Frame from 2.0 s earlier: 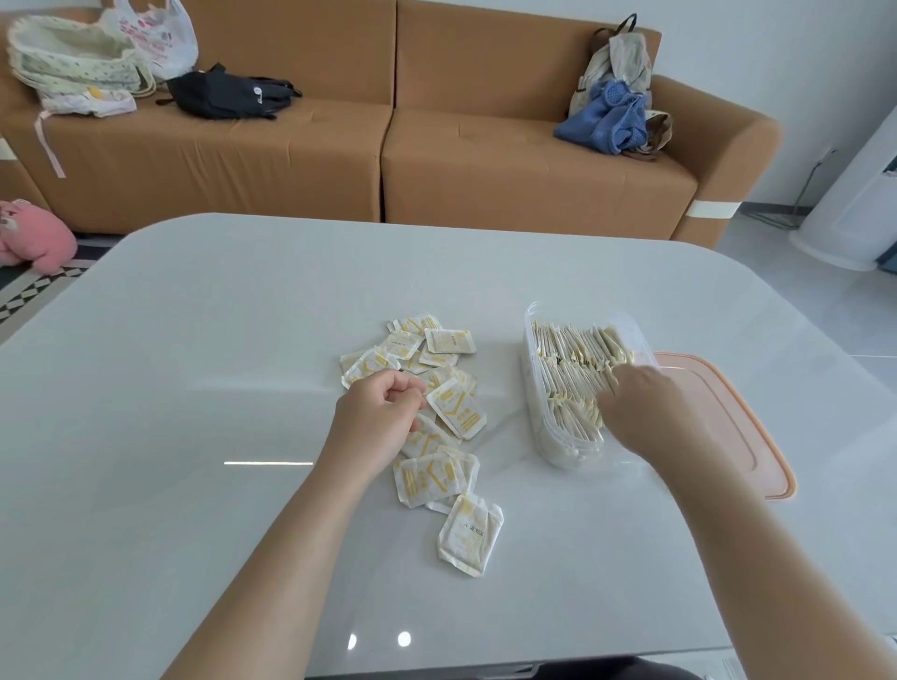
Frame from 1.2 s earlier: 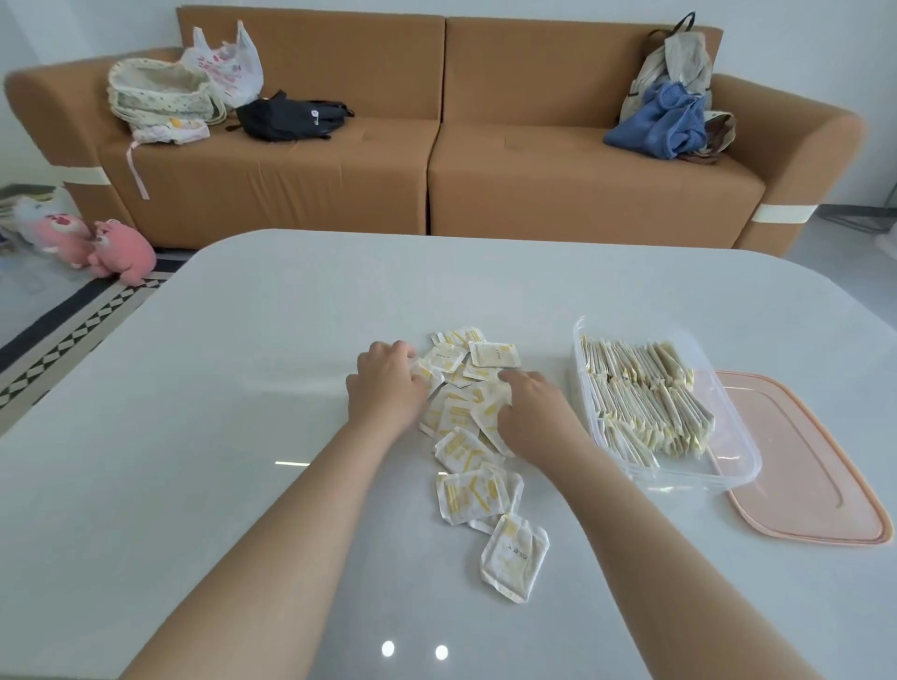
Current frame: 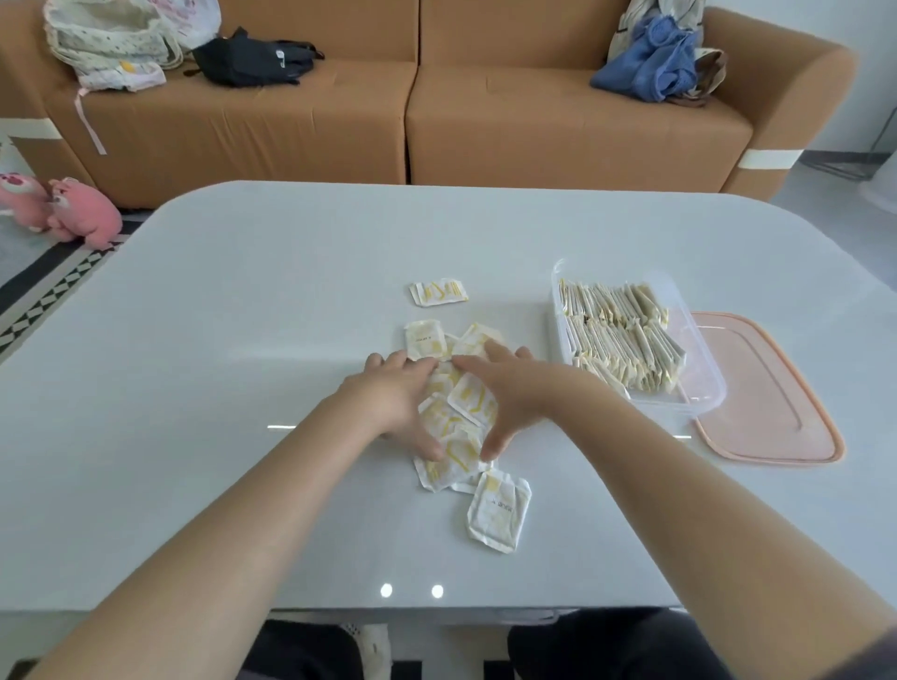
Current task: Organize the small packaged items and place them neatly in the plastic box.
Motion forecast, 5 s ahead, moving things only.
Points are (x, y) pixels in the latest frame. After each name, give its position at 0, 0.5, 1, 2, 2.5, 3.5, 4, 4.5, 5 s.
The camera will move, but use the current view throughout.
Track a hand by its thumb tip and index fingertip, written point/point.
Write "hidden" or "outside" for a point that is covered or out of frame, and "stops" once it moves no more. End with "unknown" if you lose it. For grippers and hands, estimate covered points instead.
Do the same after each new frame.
bunch of white and yellow sachets: (451, 386) (452, 370) (472, 343) (456, 351) (469, 333) (475, 351) (466, 364) (455, 363) (447, 368)
left hand: (443, 454)/(434, 359) (409, 375)/(405, 380) (446, 347)/(444, 366) (405, 325)/(398, 277) (435, 334)/(432, 377) (446, 346)/(439, 386) (443, 349)/(454, 373) (427, 358)/(416, 383) (431, 374)/(435, 373)
right hand: (488, 462)/(454, 355) (496, 372)/(495, 364) (484, 344)/(483, 338) (465, 359)/(446, 351) (482, 343)/(468, 339) (490, 351)/(472, 350) (474, 358)/(458, 368) (463, 372)/(464, 378) (461, 386)/(454, 383)

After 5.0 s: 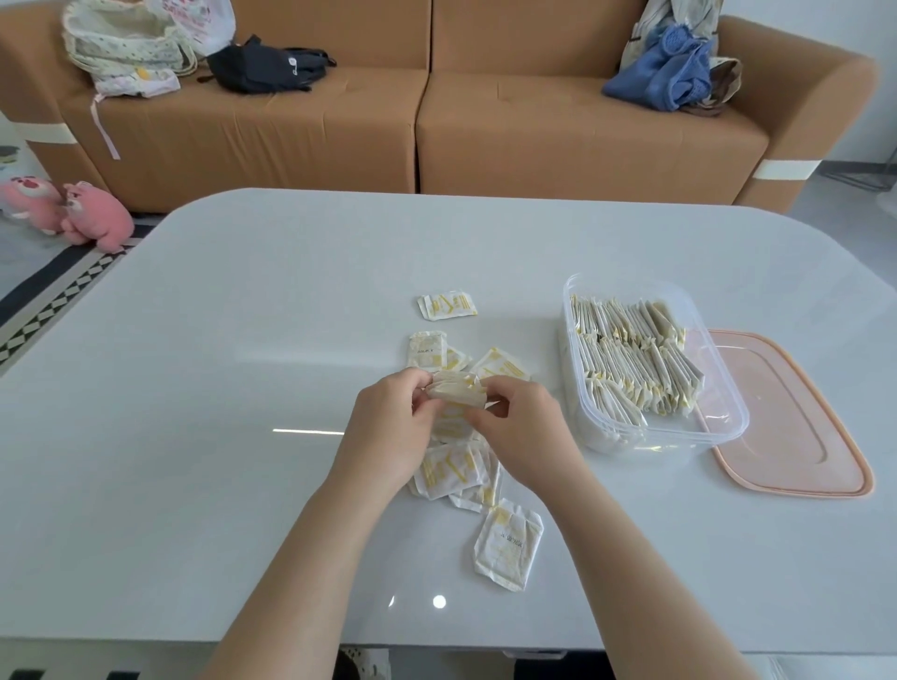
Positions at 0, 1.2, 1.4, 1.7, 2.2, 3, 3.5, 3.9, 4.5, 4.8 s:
bunch of white and yellow sachets: (455, 390) (682, 354) (673, 386) (667, 398) (638, 403) hidden hidden hidden hidden hidden
bunch of white and yellow sachets: (453, 471) (453, 471) (453, 471) (453, 471) (453, 471) (453, 471) (453, 471) (453, 471) (463, 485) (478, 476)
white and yellow sachet: (447, 304) (447, 304) (447, 304) (447, 304) (447, 304) (447, 304) (458, 309) (430, 302) (438, 361) (438, 361)
left hand: (438, 394)/(442, 393) (445, 381)/(464, 357) (458, 378)/(474, 354) (454, 375)/(468, 354) (454, 369)/(467, 348) (412, 336)/(423, 325) (460, 316)/(437, 307) (431, 312)/(415, 314) (441, 470)/(431, 456) (453, 456)/(444, 446)
right hand: (469, 406)/(462, 404) (704, 365)/(701, 367) (694, 387)/(703, 399) (691, 392)/(697, 398) (629, 388)/(677, 403) (517, 350)/(505, 334) (500, 373)/(484, 354) (515, 373)/(508, 371) (511, 516)/(501, 480) (506, 518)/(496, 480)

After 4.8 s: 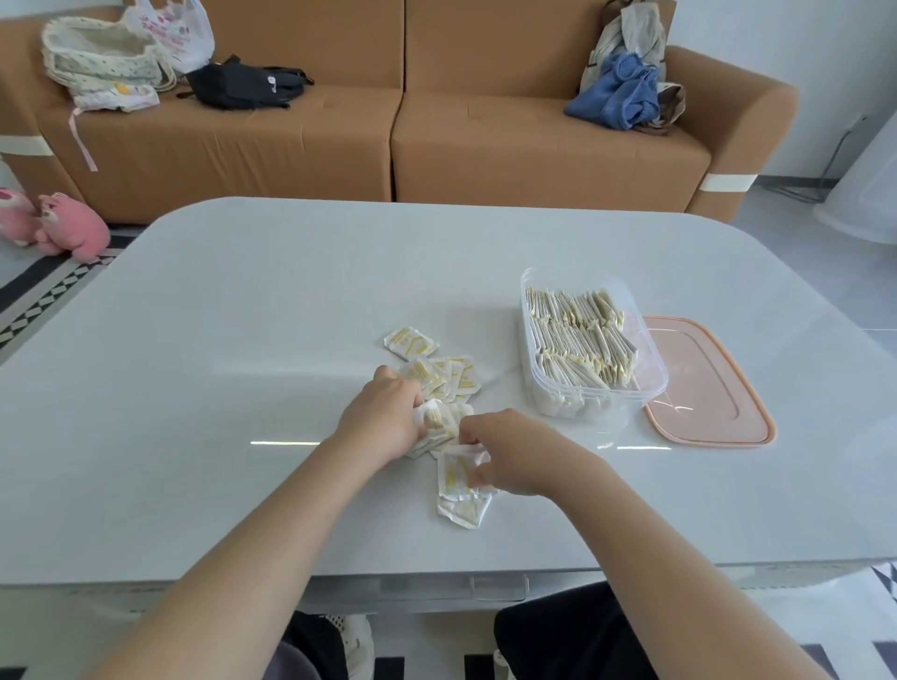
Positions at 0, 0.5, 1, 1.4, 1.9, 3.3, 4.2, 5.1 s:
bunch of white and yellow sachets: (446, 437) (438, 431) (419, 398) (441, 351) (432, 354) (409, 358) (427, 362) (433, 376)
white and yellow sachet: (465, 502) (464, 500) (456, 423) (450, 416) stops
left hand: (425, 424)/(416, 412) (423, 420)/(400, 384) (400, 379)/(394, 363) (415, 335)/(407, 328) (408, 332)/(402, 325) (385, 330)/(382, 333) (403, 346)/(402, 326) (409, 375)/(413, 363)
right hand: (470, 471)/(462, 442) (461, 474)/(463, 454) (485, 416)/(485, 410) (454, 344)/(449, 343) (445, 341)/(435, 342) (427, 359)/(421, 339) (430, 358)/(419, 358) (431, 374)/(423, 373)

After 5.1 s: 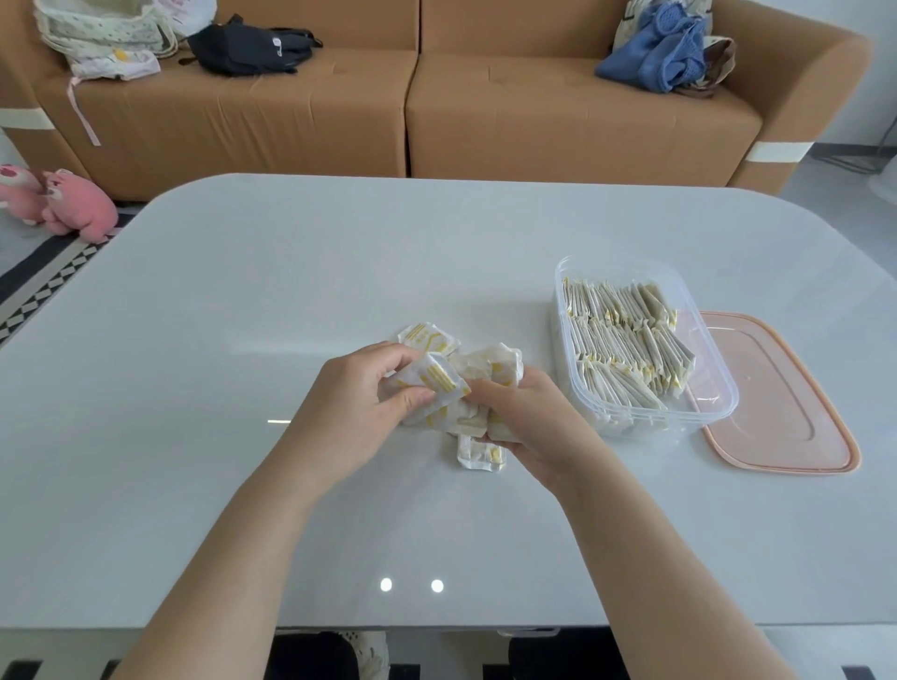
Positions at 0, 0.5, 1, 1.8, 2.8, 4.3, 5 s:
bunch of white and yellow sachets: (455, 388) (451, 374) (460, 376) (458, 392) (439, 383) (433, 387) (676, 348)
left hand: (429, 390)/(434, 377) (424, 359)/(415, 358) (436, 364)/(445, 379) (457, 376)/(470, 392) (421, 393)/(423, 401) (421, 404)/(417, 416) (496, 362)/(512, 371)
right hand: (454, 388)/(445, 386) (457, 363)/(437, 364) (469, 358)/(445, 361) (479, 341)/(423, 371) (448, 402)/(448, 398) (445, 405)/(434, 395) (690, 346)/(686, 359)

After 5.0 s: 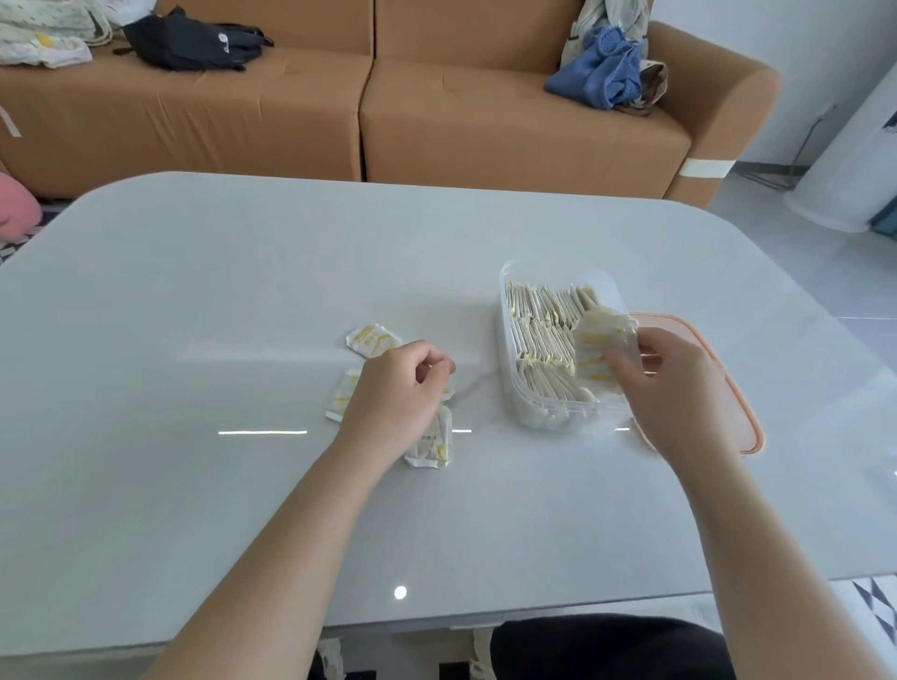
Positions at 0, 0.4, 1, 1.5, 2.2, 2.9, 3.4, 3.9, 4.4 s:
bunch of white and yellow sachets: (604, 345) (606, 370) (586, 380) (575, 382) hidden hidden hidden hidden hidden
left hand: (439, 361)/(455, 369) (439, 364)/(455, 373) (442, 368)/(458, 382) (436, 375)/(447, 384) (339, 354)/(356, 340) (345, 343)/(330, 356) (353, 400)/(343, 404) (360, 405)/(355, 399) (368, 385)/(347, 372)
right hand: (615, 343)/(613, 355) (622, 359)/(639, 368) (585, 371)/(611, 372) (577, 374)/(618, 386) (467, 366)/(459, 352) (402, 390)/(431, 372) (452, 385)/(453, 380) (423, 399)/(437, 399) (416, 380)/(425, 391)

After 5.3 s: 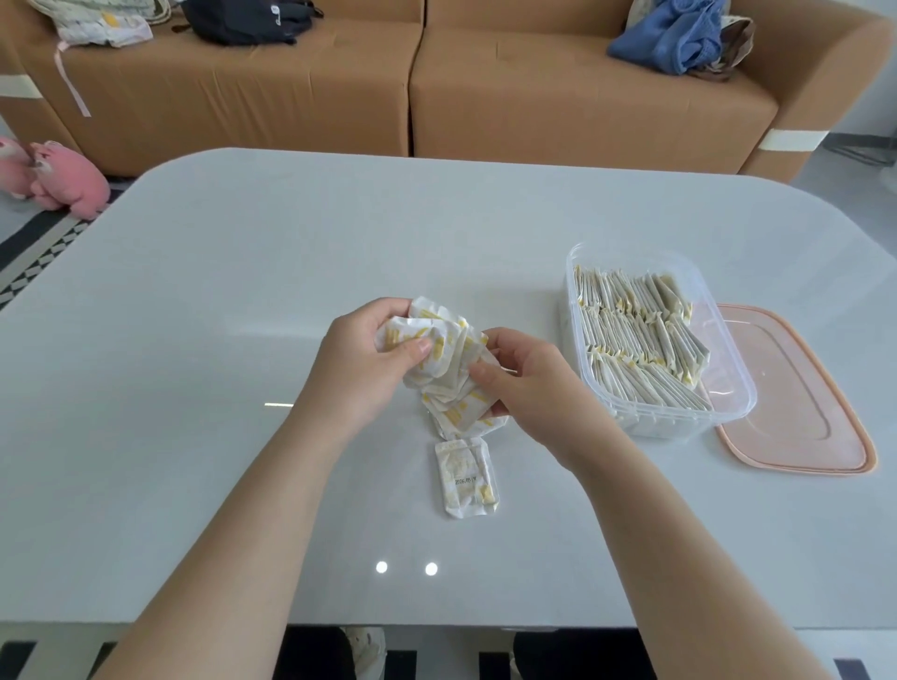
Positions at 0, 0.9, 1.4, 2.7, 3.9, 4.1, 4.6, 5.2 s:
bunch of white and yellow sachets: (443, 358) (438, 338) (445, 343) (451, 358) (522, 366) (521, 368) (495, 358) (478, 355)
left hand: (428, 337)/(433, 314) (419, 322)/(421, 301) (434, 328)/(430, 304) (411, 318)/(418, 335) (468, 421)/(448, 377) (451, 395)/(445, 379) (464, 337)/(463, 351) (434, 315)/(449, 346)
right hand: (472, 366)/(455, 358) (470, 356)/(467, 350) (454, 354)/(439, 349) (446, 361)/(418, 354) (516, 355)/(506, 354) (513, 359)/(507, 356) (502, 350)/(483, 346) (488, 345)/(481, 346)

